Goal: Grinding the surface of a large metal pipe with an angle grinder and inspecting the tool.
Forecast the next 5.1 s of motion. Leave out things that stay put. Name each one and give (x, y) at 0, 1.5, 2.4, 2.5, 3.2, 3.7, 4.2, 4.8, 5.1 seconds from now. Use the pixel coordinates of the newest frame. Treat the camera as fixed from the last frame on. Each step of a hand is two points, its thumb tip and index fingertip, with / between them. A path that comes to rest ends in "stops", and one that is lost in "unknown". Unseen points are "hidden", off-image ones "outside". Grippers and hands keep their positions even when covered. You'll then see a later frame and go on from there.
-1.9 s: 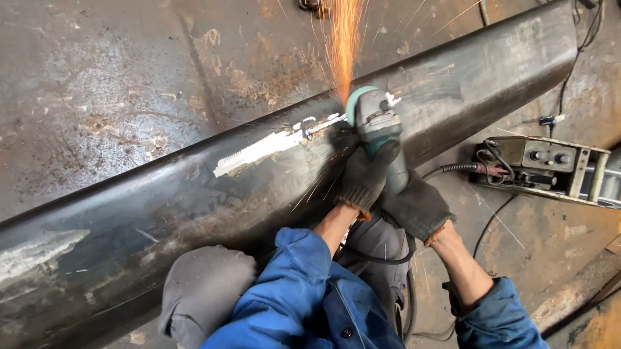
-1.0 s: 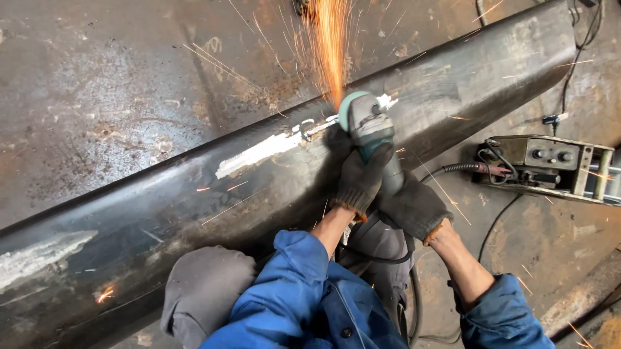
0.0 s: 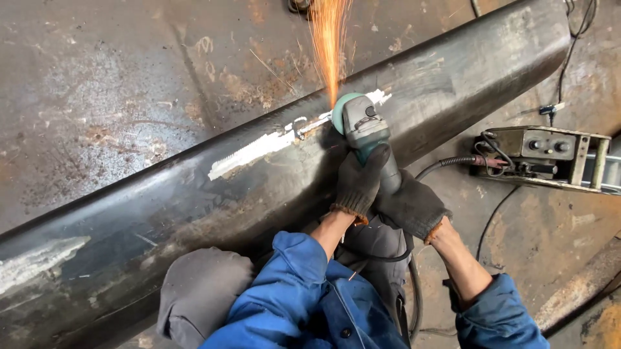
teal and grey angle grinder: (371, 144) (385, 139) (370, 137) (363, 142) (349, 144) (354, 140) (346, 138) stops
left hand: (387, 149)/(382, 145) (396, 141)/(391, 142) (378, 143)/(378, 140) (376, 144)/(376, 140) (363, 146)/(362, 138) (367, 145)/(366, 138) (358, 145)/(358, 138) (362, 145)/(357, 140) (364, 143)/(361, 137)
right hand: (374, 199)/(394, 178) (373, 187)/(386, 183) (362, 194)/(381, 189) (365, 187)/(390, 182) (355, 201)/(375, 177) (364, 186)/(386, 183) (354, 194)/(380, 177) (357, 196)/(376, 180) (358, 194)/(374, 184)

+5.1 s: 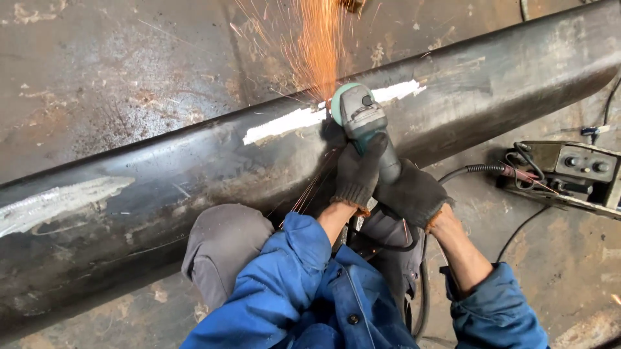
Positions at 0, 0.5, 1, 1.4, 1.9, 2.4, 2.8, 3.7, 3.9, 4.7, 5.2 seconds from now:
teal and grey angle grinder: (369, 134) (378, 135) (383, 135) (395, 146) (401, 139) (382, 143) (387, 144) (394, 141) (381, 143) (379, 142) (381, 137)
left hand: (385, 140)/(382, 135) (390, 138)/(387, 137) (398, 141)/(394, 140) (400, 156)/(399, 158) (401, 154)/(401, 142) (366, 151)/(381, 159) (370, 154)/(384, 153) (371, 153)/(388, 156) (367, 156)/(384, 156) (359, 154)/(379, 155) (359, 159)/(377, 164)
right hand: (374, 187)/(391, 181) (376, 187)/(398, 185) (380, 187)/(395, 179) (385, 136)/(394, 142) (388, 132)/(397, 128) (363, 138)/(381, 123) (361, 146)/(403, 120) (361, 142)/(408, 116) (356, 143)/(402, 114) (356, 142)/(407, 112) (355, 138)/(400, 114)

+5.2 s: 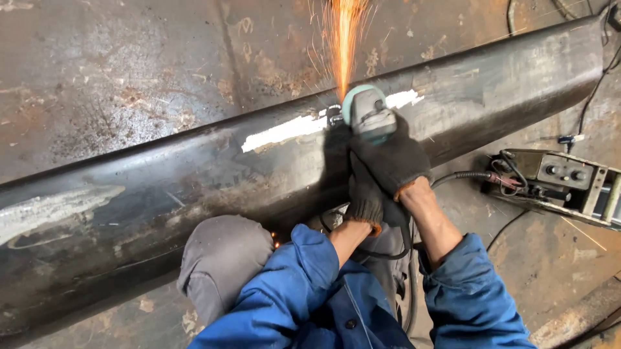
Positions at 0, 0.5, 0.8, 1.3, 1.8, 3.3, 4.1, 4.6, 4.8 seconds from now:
teal and grey angle grinder: (376, 141) (374, 140) (367, 147) (370, 153) (365, 149) (376, 151) (362, 146) stops
left hand: (352, 161)/(369, 167) (347, 160)/(368, 158) (346, 157)/(368, 160) (341, 153)/(361, 154) (295, 156)/(313, 155) (355, 172)/(357, 166) (344, 161)/(362, 161) (343, 160)/(359, 166) (339, 161)/(358, 165)
right hand: (353, 141)/(397, 118) (349, 143)/(396, 118) (348, 147)/(388, 126) (345, 160)/(383, 130) (342, 157)/(383, 129) (349, 158)/(395, 131) (341, 149)/(383, 121) stops

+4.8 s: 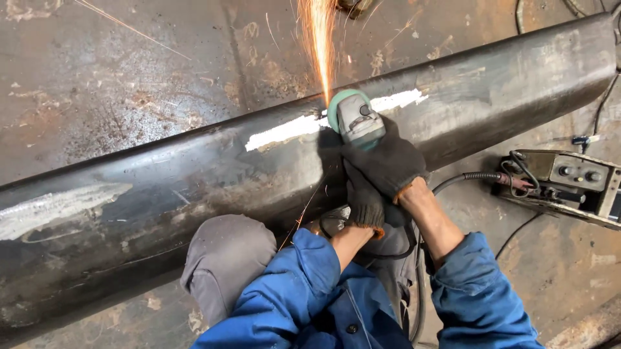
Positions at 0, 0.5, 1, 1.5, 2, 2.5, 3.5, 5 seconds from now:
teal and grey angle grinder: (367, 142) (370, 144) (372, 140) (372, 139) (376, 141) (377, 142) (378, 144) (404, 140)
left hand: (348, 159)/(368, 163) (351, 158)/(372, 159) (352, 158)/(371, 163) (349, 161)/(367, 156) (355, 158)/(376, 164) (354, 162)/(376, 160) (358, 158)/(379, 167) (379, 149)/(385, 168)
right hand: (345, 147)/(394, 115) (349, 148)/(392, 116) (348, 150)/(394, 116) (345, 150)/(389, 121) (352, 146)/(399, 121) (350, 149)/(397, 121) (358, 144)/(406, 122) (383, 134)/(407, 133)

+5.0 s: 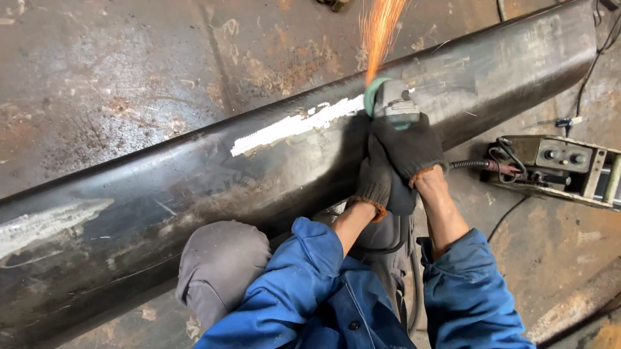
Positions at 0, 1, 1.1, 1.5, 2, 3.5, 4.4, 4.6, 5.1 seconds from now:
teal and grey angle grinder: (398, 130) (374, 137) (360, 141) (350, 141) (349, 138) (382, 137) (419, 139) (416, 137) (424, 136)
left hand: (373, 140)/(381, 160) (362, 159)/(358, 160) (362, 159)/(361, 160) (357, 159)/(365, 161) (333, 163)/(350, 163) (359, 149)/(374, 159) (406, 169)/(401, 160) (403, 174)/(399, 169) (402, 170)/(400, 163)
right hand: (376, 125)/(400, 123) (347, 142)/(393, 117) (334, 148)/(384, 115) (326, 154)/(376, 115) (319, 153)/(367, 114) (372, 130)/(390, 112) (414, 113)/(424, 116) (402, 121)/(413, 113) (415, 116)/(424, 121)

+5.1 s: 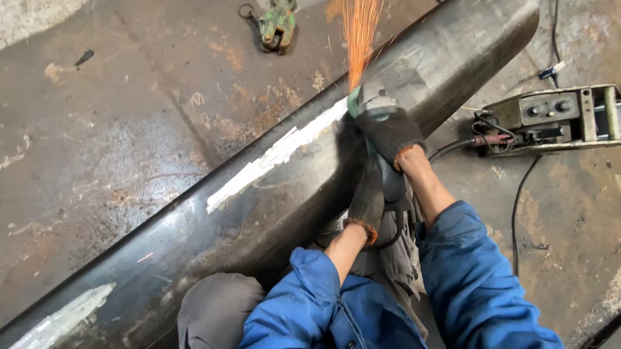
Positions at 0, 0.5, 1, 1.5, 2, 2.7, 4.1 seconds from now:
teal and grey angle grinder: (381, 131) (379, 127) (373, 130) (356, 148) (391, 127) (394, 124) (414, 180)
left hand: (375, 168)/(376, 160) (366, 166)/(373, 163) (372, 165)/(375, 158) (372, 181)/(377, 175) (389, 172)/(393, 170) (398, 179)/(394, 170) (408, 229)/(392, 209)
right hand: (357, 120)/(374, 118) (351, 117)/(387, 116) (351, 121)/(381, 109) (334, 143)/(366, 124) (370, 118)/(381, 111) (381, 107)/(391, 118) (443, 176)/(413, 165)

